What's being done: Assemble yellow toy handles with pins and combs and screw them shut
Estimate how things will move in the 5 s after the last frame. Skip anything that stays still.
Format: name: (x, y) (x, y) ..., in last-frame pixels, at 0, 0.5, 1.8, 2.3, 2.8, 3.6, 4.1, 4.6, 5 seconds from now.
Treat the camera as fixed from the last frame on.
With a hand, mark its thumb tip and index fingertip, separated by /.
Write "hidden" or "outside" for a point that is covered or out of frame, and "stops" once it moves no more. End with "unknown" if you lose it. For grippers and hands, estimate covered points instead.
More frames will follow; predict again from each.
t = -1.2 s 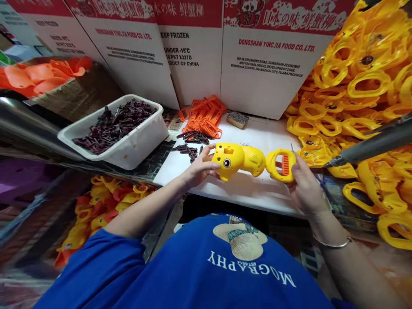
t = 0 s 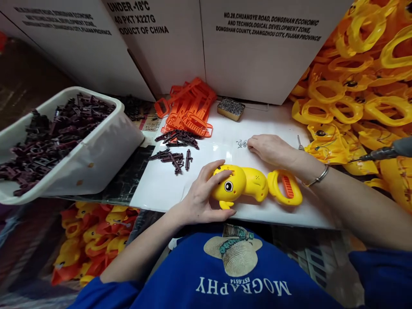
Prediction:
yellow duck toy with loop handle and orange comb: (250, 183) (250, 183) (251, 183) (252, 186) (242, 189) (242, 192) (252, 190) (251, 190) (252, 185)
left hand: (233, 212)/(234, 174) (234, 213)/(234, 173) (234, 213)/(233, 171) (235, 209)/(232, 170) (236, 206)/(226, 166) (237, 205)/(228, 167) (235, 214)/(231, 180) (235, 213)/(230, 178) (232, 209)/(227, 177)

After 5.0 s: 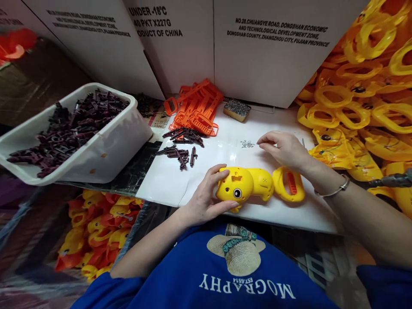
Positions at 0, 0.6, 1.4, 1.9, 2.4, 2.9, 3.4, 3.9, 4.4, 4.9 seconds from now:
left hand: (234, 206)/(231, 173) (232, 203)/(231, 172) (232, 204)/(232, 174) (232, 204)/(232, 173) (233, 205)/(234, 176) (232, 204)/(233, 175) (234, 200)/(236, 172) stops
right hand: (260, 145)/(257, 147) (260, 140)/(257, 142) (265, 142)/(260, 146) (255, 141)/(253, 144) (265, 167)/(270, 172) (265, 168)/(264, 174) (282, 186)/(278, 189) (286, 204)/(285, 208) (279, 201)/(276, 205) (270, 189)/(266, 190)

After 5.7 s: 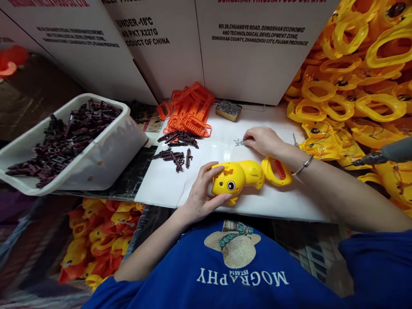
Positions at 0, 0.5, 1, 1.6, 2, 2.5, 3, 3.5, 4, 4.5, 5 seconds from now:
yellow duck toy with loop handle and orange comb: (246, 175) (246, 175) (246, 175) (242, 176) (243, 175) (244, 176) (236, 181) stops
left hand: (228, 196)/(224, 168) (228, 196)/(225, 169) (228, 196)/(225, 169) (234, 200)/(226, 168) (232, 199)/(225, 167) (231, 200)/(224, 168) (218, 203)/(214, 172) stops
right hand: (246, 141)/(243, 143) (253, 141)/(251, 142) (249, 143)/(248, 146) (243, 188)/(247, 194) (238, 187)/(243, 195) (261, 172)/(258, 173) (268, 162)/(271, 161) (260, 166)/(265, 165) (248, 143)/(245, 146) (251, 139)/(248, 140) (248, 140)/(246, 143)

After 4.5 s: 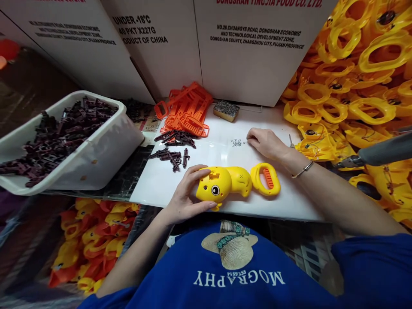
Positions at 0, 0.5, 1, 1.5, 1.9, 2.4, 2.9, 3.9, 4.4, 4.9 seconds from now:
yellow duck toy with loop handle and orange comb: (232, 181) (232, 182) (233, 182) (233, 182) (233, 181) (235, 182) (235, 182) (234, 181) (245, 183) (253, 186)
grey electric screwdriver: (385, 152) (385, 152) (385, 152) (385, 152) (385, 152) (385, 152) (385, 152) (385, 152) outside outside
left hand: (214, 204)/(211, 172) (214, 204)/(211, 172) (214, 203)/(211, 172) (214, 203)/(211, 172) (214, 201)/(211, 171) (215, 201)/(211, 172) (215, 202)/(212, 172) (214, 200)/(212, 172) (230, 200)/(224, 170) (238, 203)/(235, 173)
right hand: (249, 140)/(245, 141) (245, 140)/(244, 144) (254, 142)/(249, 143) (246, 141)/(244, 147) (278, 164)/(276, 168) (279, 175)/(277, 178) (280, 184)/(278, 186) (312, 189)/(314, 179) outside (384, 157)/(369, 157)

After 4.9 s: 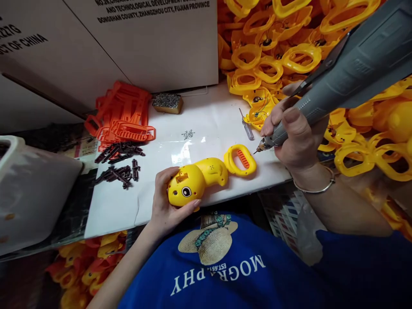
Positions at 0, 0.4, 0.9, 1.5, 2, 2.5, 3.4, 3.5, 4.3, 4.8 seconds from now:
grey electric screwdriver: (348, 76) (335, 83) (311, 99) (280, 42) (256, 61) (271, 60) (283, 143) (285, 154) (224, 167) hidden
right hand: (284, 109)/(281, 113) (276, 116)/(272, 127) (260, 125)/(269, 118) (237, 95)/(240, 98) (230, 98)/(236, 98) (230, 104)/(237, 100) unknown

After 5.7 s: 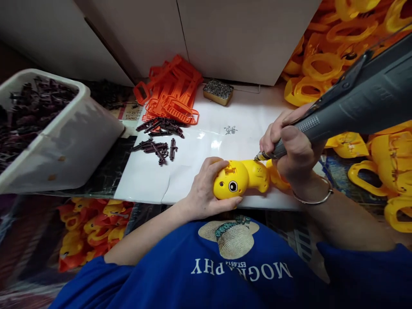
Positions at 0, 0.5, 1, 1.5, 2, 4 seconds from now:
grey electric screwdriver: (359, 99) hidden (297, 88) (301, 72) (361, 78) hidden
left hand: (240, 200)/(232, 164) (241, 205)/(230, 165) (242, 204)/(227, 163) (241, 206)/(229, 164) (244, 207)/(228, 167) (267, 200)/(256, 175)
right hand: (279, 130)/(287, 126) (291, 133)/(303, 95) (228, 131)/(238, 124) (234, 120)/(246, 109) (249, 136)/(256, 126) unknown

